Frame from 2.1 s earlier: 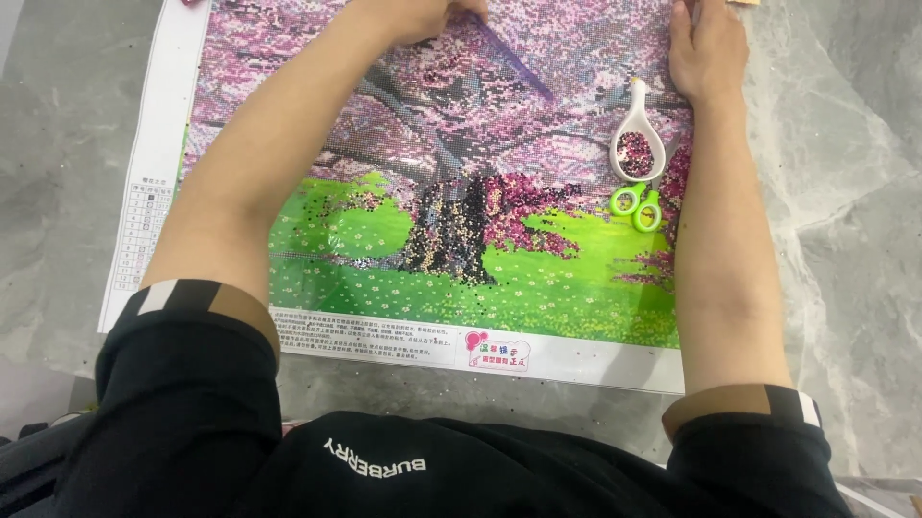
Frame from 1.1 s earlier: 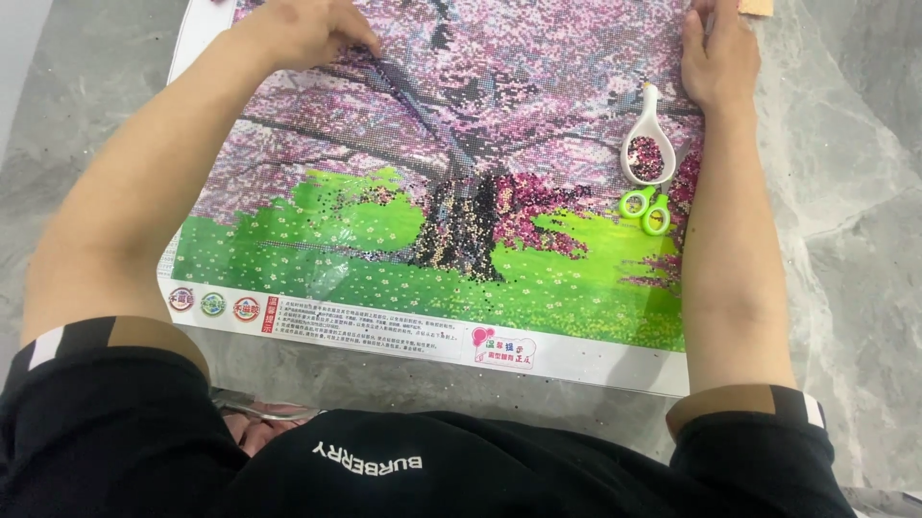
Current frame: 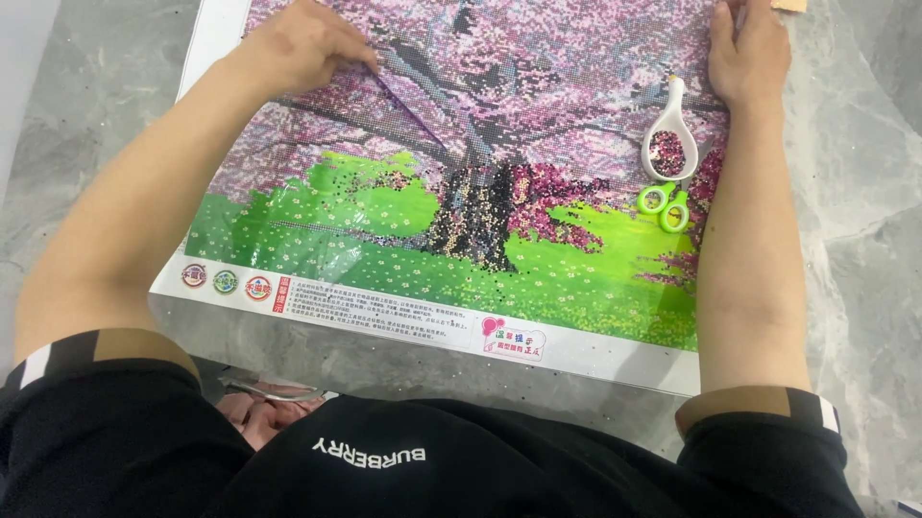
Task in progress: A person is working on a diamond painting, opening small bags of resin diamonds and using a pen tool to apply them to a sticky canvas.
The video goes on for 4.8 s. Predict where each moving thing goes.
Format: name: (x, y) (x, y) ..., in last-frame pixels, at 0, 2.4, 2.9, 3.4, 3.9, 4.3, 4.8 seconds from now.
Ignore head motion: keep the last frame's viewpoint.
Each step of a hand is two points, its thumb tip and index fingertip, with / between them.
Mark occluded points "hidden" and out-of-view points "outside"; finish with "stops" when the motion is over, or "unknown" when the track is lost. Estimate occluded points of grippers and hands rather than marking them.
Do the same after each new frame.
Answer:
translucent blue ruler: (377, 79) (358, 175) (354, 171) (355, 159) (308, 191) (321, 170) (306, 144)
white diamond painting pen: hidden hidden hidden (655, 63) (661, 139) (682, 182) (514, 196)
left hand: (354, 61)/(378, 65) (358, 175)/(361, 163) (360, 170)/(365, 159) (350, 164)/(359, 145) (314, 184)/(314, 173) (325, 161)/(322, 149) (459, 240)/(466, 124)
right hand: (723, 6)/outside (724, 15)/(735, 35) (740, 6)/(743, 23) (704, 2)/(695, 68) (658, 144)/(619, 135) (671, 219)/(642, 163) (547, 226)/(528, 202)

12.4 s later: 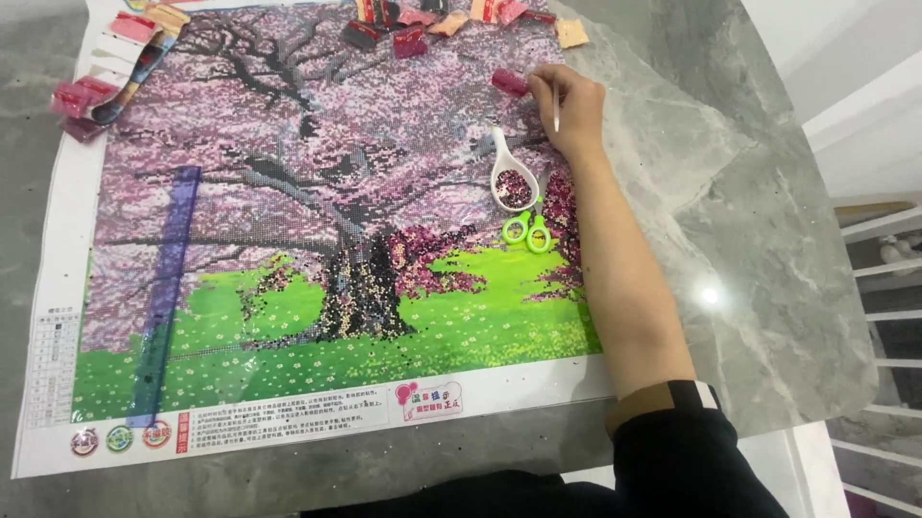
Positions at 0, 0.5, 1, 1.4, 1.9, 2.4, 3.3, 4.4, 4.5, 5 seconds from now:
white diamond painting pen: (556, 107) (553, 101) (555, 66) (434, 127) (414, 156) (408, 167) (386, 183) (398, 176) stops
clear bag of pink diamonds: (510, 82) (507, 78) (476, 27) (340, 131) (317, 167) (311, 178) (320, 192) (335, 193) (337, 193) (344, 182)
right hand: (531, 78)/(527, 76) (528, 75)/(525, 76) (507, 28)/(508, 27) (363, 122)/(369, 124) (347, 148)/(351, 146) (339, 171)/(352, 167) (338, 192)/(333, 195) (359, 170)/(366, 180) stops

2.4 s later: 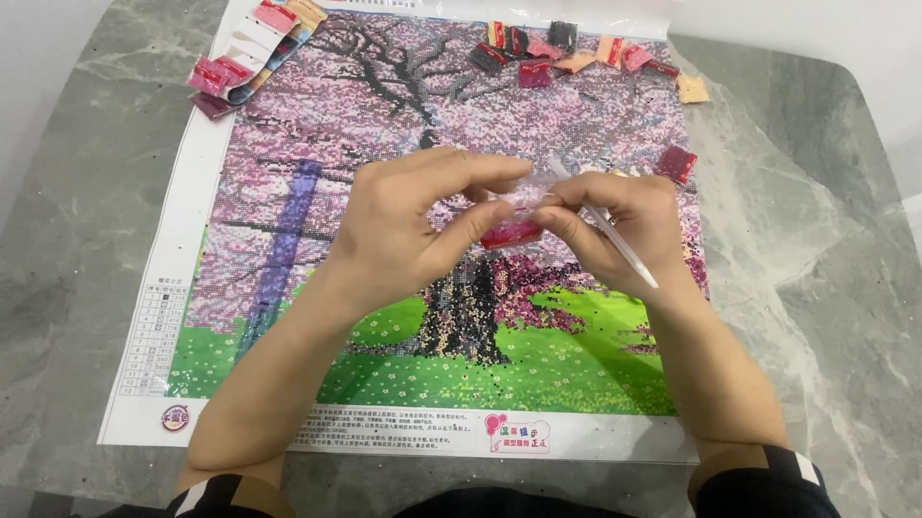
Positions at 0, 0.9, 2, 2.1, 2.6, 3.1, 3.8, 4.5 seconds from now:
white diamond painting pen: (605, 224) (591, 239) (545, 217) (544, 214) (548, 215) (558, 213) (613, 245) (626, 296)
clear bag of pink diamonds: (514, 220) (517, 234) (484, 224) (486, 224) (497, 215) (489, 221) (505, 268) (519, 268)
left hand: (509, 208)/(522, 174) (516, 216)/(509, 231) (497, 204)/(505, 208) (509, 205)/(507, 209) (502, 219)/(506, 201) (484, 185)/(496, 198) (512, 234)/(531, 238) (519, 261)/(538, 254)
right hand: (534, 216)/(539, 212) (534, 238)/(534, 241) (506, 203)/(514, 216) (507, 203)/(515, 215) (509, 202)/(517, 214) (508, 212)/(521, 221) (531, 257)/(575, 258) (532, 273)/(579, 297)

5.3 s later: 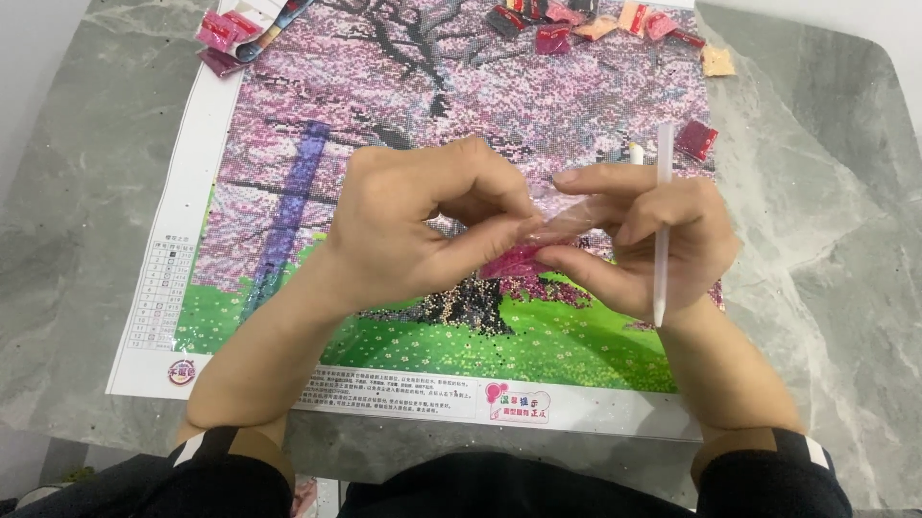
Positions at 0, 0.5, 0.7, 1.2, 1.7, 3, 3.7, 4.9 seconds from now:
white diamond painting pen: (663, 224) (667, 246) (656, 261) (620, 264) (648, 239) (613, 204) (614, 212) (611, 213)
clear bag of pink diamonds: (524, 249) (534, 233) (533, 230) (527, 224) (524, 203) (562, 197) (560, 202) (557, 221)
left hand: (528, 209)/(528, 217) (513, 211)/(547, 214) (517, 214)/(547, 214) (516, 198)/(542, 193) (553, 226)/(542, 160) (544, 185)/(550, 170) (593, 457)/(574, 462) (596, 305)/(596, 290)
right hand: (553, 261)/(622, 238) (551, 247)/(627, 263) (546, 248)/(615, 273) (544, 245)/(592, 269) (559, 223)/(614, 250) (532, 206)/(595, 204) (533, 199)/(591, 211) (588, 212)/(582, 238)

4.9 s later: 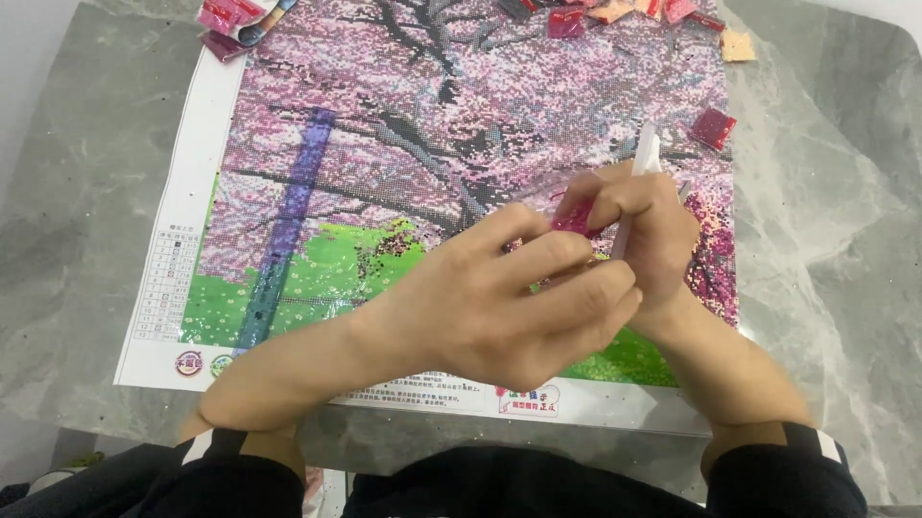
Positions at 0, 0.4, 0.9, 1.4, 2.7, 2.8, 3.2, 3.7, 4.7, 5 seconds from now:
white diamond painting pen: (631, 204) (600, 202) (466, 181) (472, 234) (490, 157) (504, 161) (528, 168) (496, 154) (473, 135) (484, 139)
clear bag of pink diamonds: (573, 213) (580, 209) (590, 204) (592, 207) (598, 226) (598, 227) (605, 222) (593, 205) (603, 180) (605, 181)
left hand: (618, 303)/(617, 287) (599, 287)/(592, 281) (447, 195)/(454, 183) (472, 230)/(478, 230) (485, 150)/(450, 103) (499, 154)/(465, 103) (521, 159)/(494, 110) (488, 142)/(445, 100) (449, 114)/(399, 84) (463, 120)/(414, 89)
right hand: (606, 203)/(599, 231) (574, 209)/(579, 225) (536, 207)/(618, 118) (542, 207)/(595, 134) (537, 227)/(598, 174) (536, 224)/(597, 174) (535, 231)/(608, 164) (591, 244)/(642, 136) (599, 218)/(628, 154) (599, 216)/(630, 155)

